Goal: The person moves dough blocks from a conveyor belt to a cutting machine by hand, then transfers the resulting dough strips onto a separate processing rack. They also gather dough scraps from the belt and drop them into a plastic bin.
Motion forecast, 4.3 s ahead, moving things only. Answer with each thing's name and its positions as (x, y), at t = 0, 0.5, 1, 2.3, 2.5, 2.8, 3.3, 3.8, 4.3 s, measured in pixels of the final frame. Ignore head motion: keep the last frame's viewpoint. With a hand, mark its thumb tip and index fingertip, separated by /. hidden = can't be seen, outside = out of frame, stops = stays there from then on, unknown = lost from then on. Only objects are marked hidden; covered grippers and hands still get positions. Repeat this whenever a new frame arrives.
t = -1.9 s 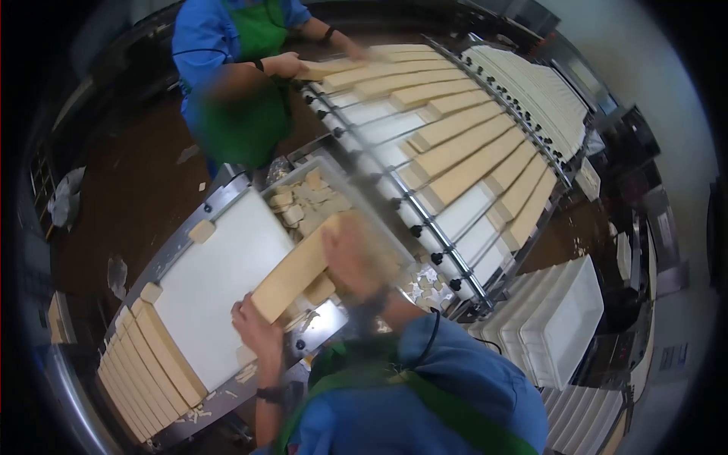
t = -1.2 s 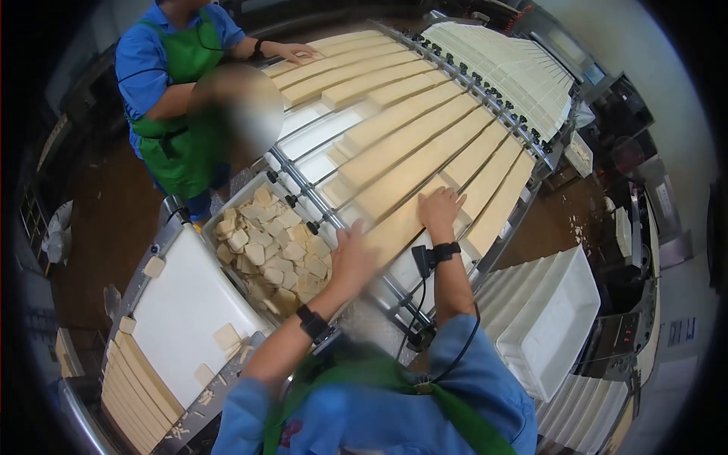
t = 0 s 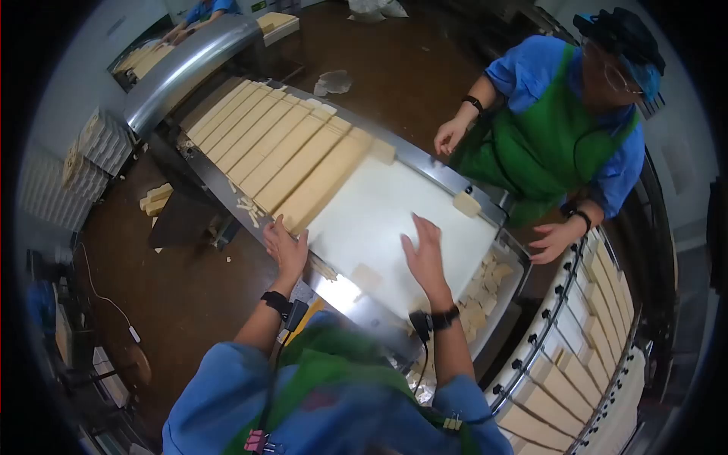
long beige dough strip: (326, 180) (321, 187) (361, 217) (492, 441) (495, 442) (510, 448) (518, 448) (516, 446) (518, 442)
left hand: (303, 234)/(279, 217) (305, 222)/(285, 199) (329, 239)/(321, 207) (486, 447)/(508, 431) (488, 443)/(507, 427) (488, 438)/(509, 428) (484, 396)/(503, 390) (446, 352)/(464, 341) (369, 283)/(374, 262)
right hand: (404, 238)/(415, 216) (325, 156)/(319, 148) (396, 185)/(413, 174) (522, 438)/(515, 445) (525, 441)/(524, 448) (505, 442)/(518, 444) (482, 438)/(511, 433) (483, 435)/(507, 428) (496, 390)/(524, 385)

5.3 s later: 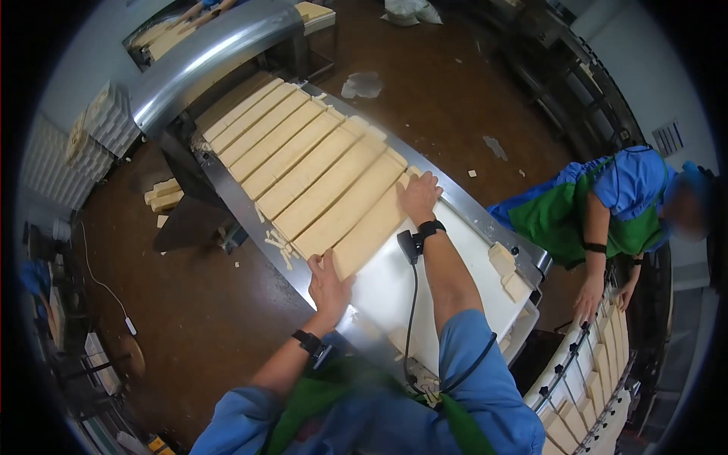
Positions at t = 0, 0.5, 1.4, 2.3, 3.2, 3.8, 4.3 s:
long beige dough strip: (370, 231) (428, 291) outside outside outside outside outside
left hand: (353, 277)/(329, 250) (386, 305)/(389, 268) outside outside outside (484, 440)/(498, 430) (475, 417)/(491, 410)
right hand: (399, 184)/(413, 182) (477, 278)/(491, 283) outside outside outside outside outside

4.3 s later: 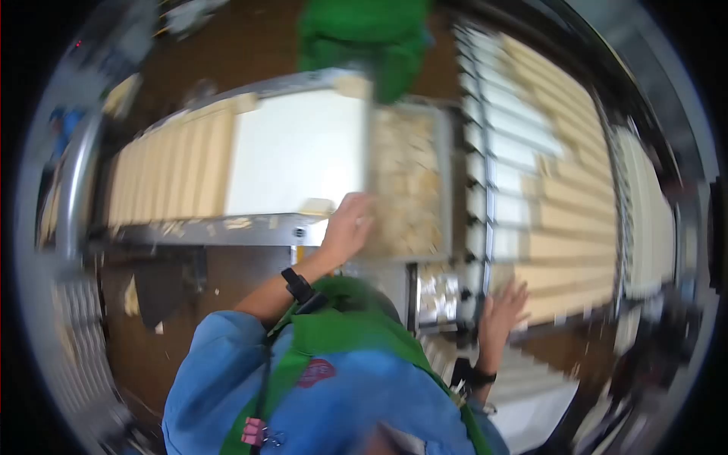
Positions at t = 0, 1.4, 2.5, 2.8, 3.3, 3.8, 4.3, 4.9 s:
long beige dough strip: (218, 159) (250, 158) (492, 141) (504, 144) (514, 146) (536, 149) (544, 154) (545, 157)
left hand: (366, 218)/(372, 198) (225, 195)/(203, 184) (455, 144)/(469, 108) (493, 141)/(501, 109) (509, 136)/(509, 109) (486, 127)/(496, 112) (397, 183)/(404, 162) (352, 206)/(358, 191)
right hand: (488, 297)/(514, 278) (249, 110)/(258, 103) (540, 133)/(548, 138) (533, 139)/(542, 153) (540, 143)/(558, 150) (498, 133)/(514, 118) (497, 133)/(497, 130) (491, 137)/(492, 128)

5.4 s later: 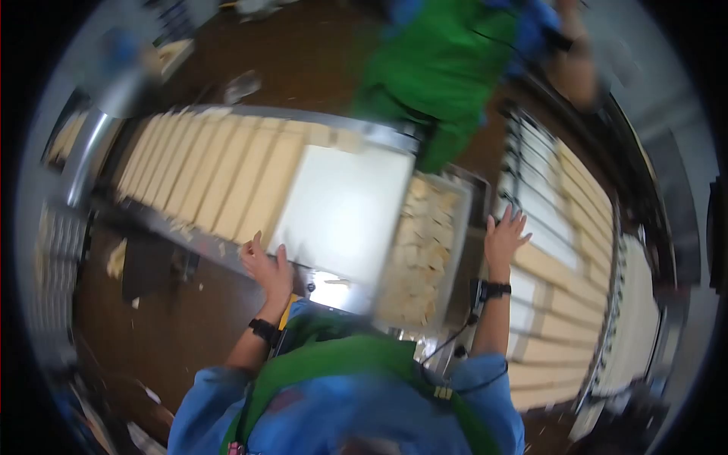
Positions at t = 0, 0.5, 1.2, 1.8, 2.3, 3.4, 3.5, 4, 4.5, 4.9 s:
long beige dough strip: (273, 188) (282, 190) (326, 207) (439, 249) (511, 279) (548, 298) (547, 298) (552, 310) (555, 320) (557, 321)
left hand: (285, 248)/(256, 233) (266, 239)/(239, 223) (290, 241)/(267, 210) (399, 258)/(410, 225) (500, 289)/(523, 258) (481, 266)/(505, 251) (455, 268)/(475, 250) (382, 311)/(395, 307) (372, 327)/(384, 316) (370, 335)/(383, 320)
right hand: (488, 217)/(509, 204) (287, 141)/(291, 124) (350, 163)/(366, 158) (498, 249)/(512, 254) (540, 276)/(541, 289) (501, 278)/(520, 268) (499, 278)/(508, 269) (497, 278)/(506, 274) stops

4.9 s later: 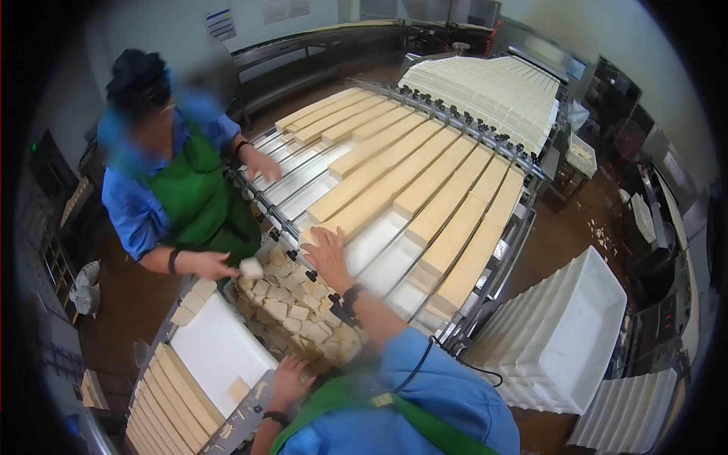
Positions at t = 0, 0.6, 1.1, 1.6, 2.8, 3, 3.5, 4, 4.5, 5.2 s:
long beige dough strip: (362, 208) (357, 211) (355, 211) (356, 209) (354, 211) (356, 209) (348, 215) stops
long beige dough strip: hidden hidden hidden (182, 390) (182, 390) (182, 390) (174, 393) (185, 400) (196, 374) (283, 283)
left hand: (314, 378)/(306, 362) (311, 379)/(304, 364) (310, 378)/(305, 362) (308, 377)/(303, 361) (299, 377)/(289, 366) (267, 383)/(254, 375) (212, 419)/(197, 430) (210, 417)/(195, 424) (216, 405)/(192, 403) (269, 325)/(248, 298)
right hand: (304, 257)/(302, 246) (306, 255)/(303, 247) (308, 252)/(304, 244) (305, 250)/(305, 245) (309, 253)/(303, 250) (311, 252)/(297, 235) (183, 352)/(172, 342) (160, 364)/(155, 357) (191, 331)/(193, 318) (325, 236)/(339, 225)

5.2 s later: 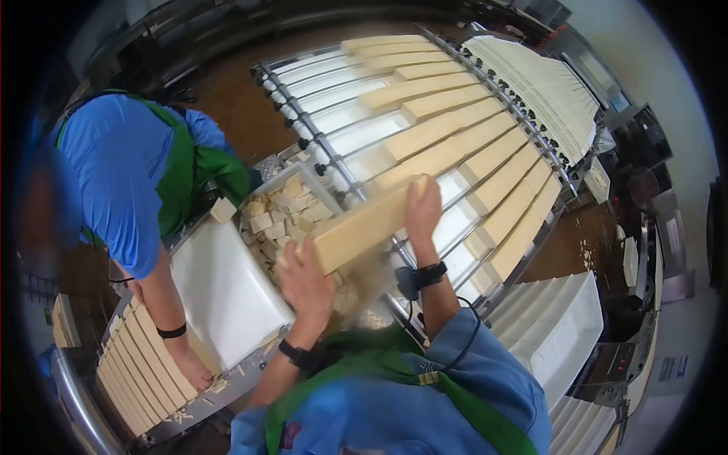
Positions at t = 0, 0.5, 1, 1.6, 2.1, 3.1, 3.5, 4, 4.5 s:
long beige dough strip: (364, 225) (427, 204) (435, 199) (438, 192) stops
long beige dough strip: hidden (170, 341) (170, 341) (170, 341) (173, 345) (225, 316) (379, 264) (439, 240) (459, 225)
left hand: (326, 272)/(309, 236) (410, 219)/(397, 195) (376, 228)/(372, 207) (198, 374)/(178, 386) (195, 378)/(176, 387) (224, 356)/(197, 341) (340, 312)/(324, 276) (420, 260)/(411, 232) (390, 270)/(387, 246)
right hand: (412, 183)/(427, 175) (450, 174)/(467, 170) (395, 227)/(401, 198) (188, 304)/(177, 286) (141, 311)/(136, 297) (230, 278)/(244, 264) (440, 215)/(451, 210) (463, 211)/(482, 200) (416, 261)/(420, 232)

